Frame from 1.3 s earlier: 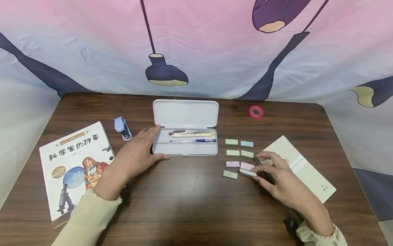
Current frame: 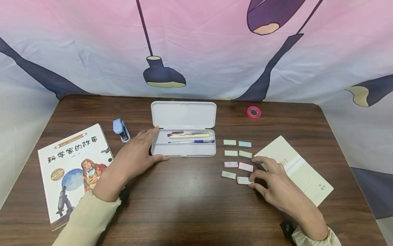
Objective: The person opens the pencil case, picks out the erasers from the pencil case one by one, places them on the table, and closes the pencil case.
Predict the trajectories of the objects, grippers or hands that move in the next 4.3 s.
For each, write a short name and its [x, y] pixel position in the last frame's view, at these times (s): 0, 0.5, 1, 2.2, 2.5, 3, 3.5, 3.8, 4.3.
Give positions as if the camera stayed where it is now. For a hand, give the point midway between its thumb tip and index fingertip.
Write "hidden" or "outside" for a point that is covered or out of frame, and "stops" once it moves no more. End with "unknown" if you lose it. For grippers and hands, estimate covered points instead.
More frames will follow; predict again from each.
white hinged pencil case: [184, 133] [184, 133] [184, 133] [184, 137] [184, 139] [184, 143] [185, 143] [185, 143] hidden
left hand: [157, 141] [157, 142] [151, 131] [158, 118] [155, 127] [159, 137] [162, 137] [162, 139] unknown
right hand: [246, 186] [243, 182] [223, 142] [202, 119] [201, 126] [195, 138] [194, 143] [194, 145] unknown

